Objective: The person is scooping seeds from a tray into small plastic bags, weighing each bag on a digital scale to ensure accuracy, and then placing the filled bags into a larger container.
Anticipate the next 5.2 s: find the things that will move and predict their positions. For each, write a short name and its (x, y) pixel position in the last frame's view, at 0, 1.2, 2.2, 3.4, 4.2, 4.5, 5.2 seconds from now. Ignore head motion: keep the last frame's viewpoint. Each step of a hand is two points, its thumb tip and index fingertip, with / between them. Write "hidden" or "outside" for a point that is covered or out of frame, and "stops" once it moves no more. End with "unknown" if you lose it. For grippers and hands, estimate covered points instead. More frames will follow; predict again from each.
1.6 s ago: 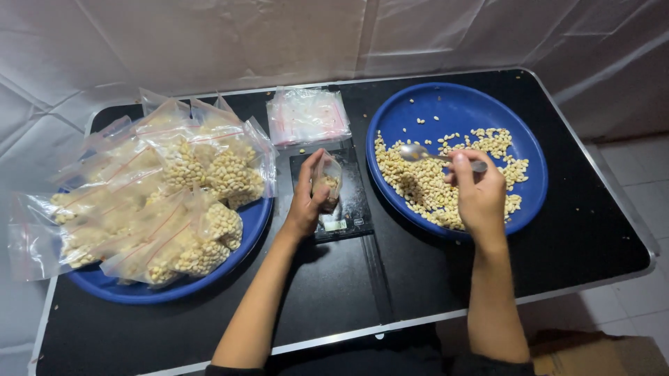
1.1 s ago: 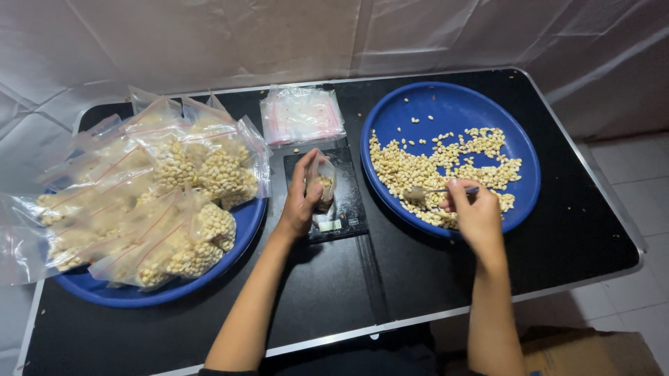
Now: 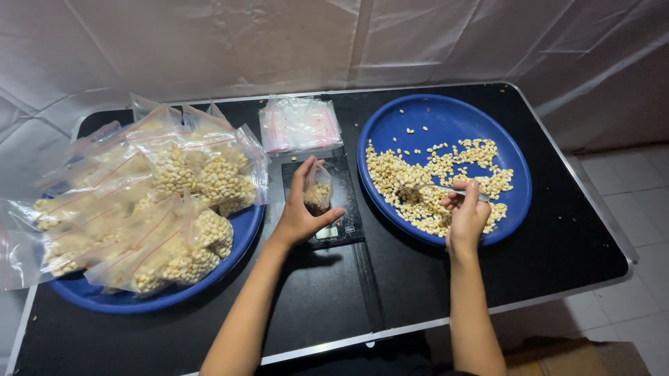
metal spoon: (441, 191) (360, 170) (376, 166) (428, 168) (401, 160) (376, 157) (364, 164)
left hand: (345, 214)/(313, 157) (343, 206)/(315, 159) (315, 194)/(313, 158) (332, 208)/(314, 157) (342, 208)/(317, 161) (341, 208)/(315, 161) (318, 200)/(317, 160)
right hand: (475, 182)/(454, 185) (381, 148)/(364, 168) (405, 151)/(383, 169) (454, 152)/(434, 163) (440, 132)/(416, 153) (402, 124)/(384, 149) (380, 135)/(365, 160)

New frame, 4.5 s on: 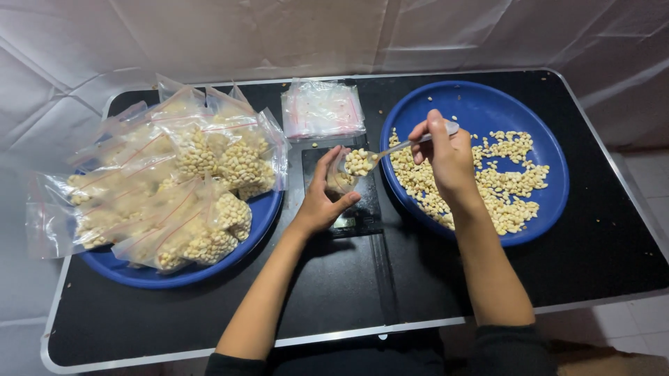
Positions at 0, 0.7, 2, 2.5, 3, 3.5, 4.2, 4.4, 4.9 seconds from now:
metal spoon: (401, 145) (389, 151) (484, 157) (387, 177) (356, 181) (383, 166) (471, 159) (464, 153) (388, 179)
left hand: (361, 196)/(337, 147) (338, 187)/(339, 146) (334, 186)/(338, 147) stops
right hand: (432, 111)/(410, 137) (408, 121)/(389, 148) (499, 139)/(491, 149) (411, 168)/(399, 180) (375, 162)/(366, 181) (424, 140)/(403, 159) (475, 154)/(475, 162) (493, 151)/(473, 158) (426, 175)/(404, 181)

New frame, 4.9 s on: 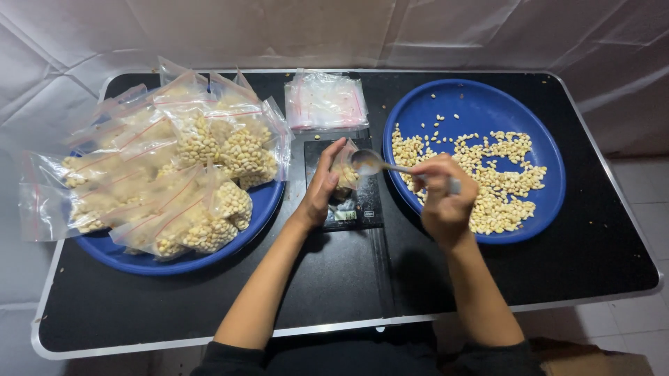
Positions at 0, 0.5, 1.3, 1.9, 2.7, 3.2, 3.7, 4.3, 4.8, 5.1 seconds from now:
metal spoon: (401, 169) (365, 172) (422, 151) (490, 149) (444, 185) (435, 183) stops
left hand: (335, 175)/(341, 136) (334, 174)/(341, 137) (337, 175)/(343, 136) (337, 174)/(342, 140) (329, 170)/(335, 134) (334, 159)/(334, 134) (333, 152)/(330, 128) (334, 157)/(333, 144) (335, 158)/(332, 159) (335, 158)/(333, 161)
right hand: (433, 169)/(411, 175) (372, 159)/(367, 174) (468, 136)/(439, 147) (539, 148)/(509, 153) (432, 197)/(438, 192) (389, 192)/(397, 182) (355, 173)/(357, 170) (376, 148)/(374, 146) (375, 155)/(376, 155) (374, 158)/(378, 158)

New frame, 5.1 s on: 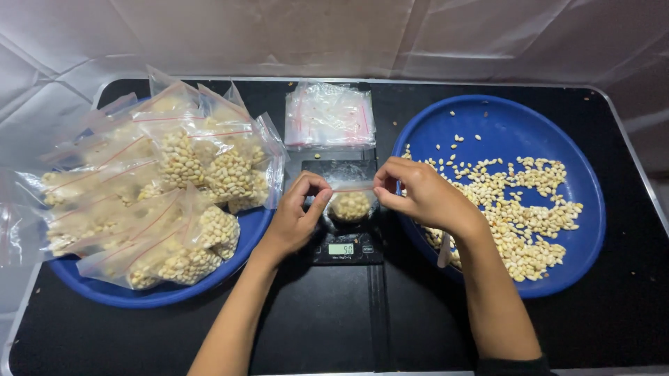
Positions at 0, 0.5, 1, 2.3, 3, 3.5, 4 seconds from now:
small zip bag with seeds: (350, 202) (348, 211) (350, 207) (351, 216) (3, 182) (6, 235) (51, 260)
left hand: (329, 190)/(328, 192) (343, 202)/(338, 200) (335, 197)/(332, 197) (336, 203)/(342, 200) outside outside (17, 289)/(26, 293)
right hand: (374, 194)/(379, 193) (345, 205)/(348, 200) (376, 197)/(380, 198) (374, 187)/(376, 190) (424, 166)/(416, 161) (434, 157)/(426, 153) (427, 160)/(420, 154)

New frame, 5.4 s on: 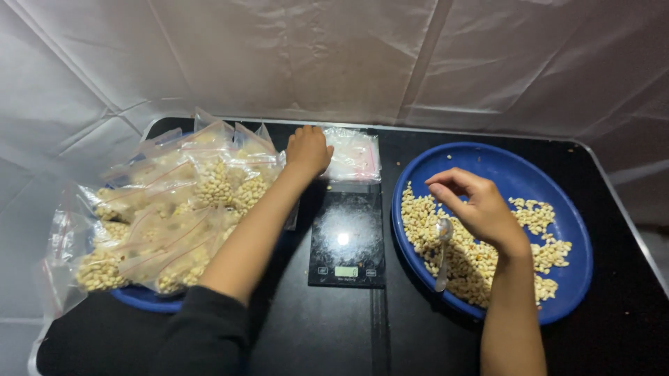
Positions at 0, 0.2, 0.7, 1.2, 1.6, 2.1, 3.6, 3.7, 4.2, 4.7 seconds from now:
empty clear zip bag: (345, 153) (345, 153) (344, 136) (366, 139) (358, 140) (352, 147) (361, 138) (366, 143) (361, 146) (354, 143)
left hand: (331, 148)/(316, 135) (316, 150)/(307, 139) (329, 129)/(331, 133) (347, 151)/(342, 147) (349, 151)/(352, 158) (357, 157)/(357, 157) (348, 159)/(345, 163) (347, 159)/(344, 162) (313, 136)/(317, 127) (319, 139)/(313, 138)
right hand: (432, 186)/(427, 181) (430, 186)/(424, 182) (426, 185)/(420, 184) (395, 177)/(390, 175) (364, 154)/(363, 146) (366, 156)/(365, 149) (360, 155)/(361, 153) (365, 149)/(365, 145) (395, 144)/(417, 149) (406, 144)/(393, 137)

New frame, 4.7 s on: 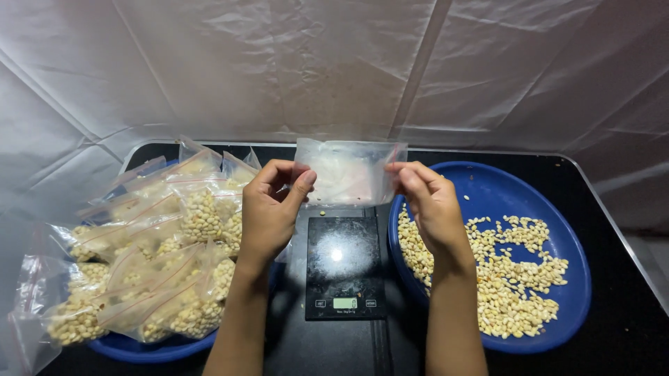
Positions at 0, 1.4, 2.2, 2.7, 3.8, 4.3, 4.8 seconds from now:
empty clear zip bag: (350, 172) (343, 177) (342, 188) (351, 186) (347, 194) (347, 193) (356, 178)
left hand: (315, 172)/(308, 170) (297, 168)/(297, 161) (306, 179)/(304, 177) (308, 168)/(305, 173) (307, 172)/(300, 174) (292, 163)/(300, 170) (324, 189)/(321, 197)
right hand: (404, 172)/(390, 165) (384, 189)/(393, 198) (374, 201)/(384, 210) (392, 186)/(394, 191) (385, 191)/(388, 198) (388, 189)/(391, 197) (402, 182)/(405, 190)

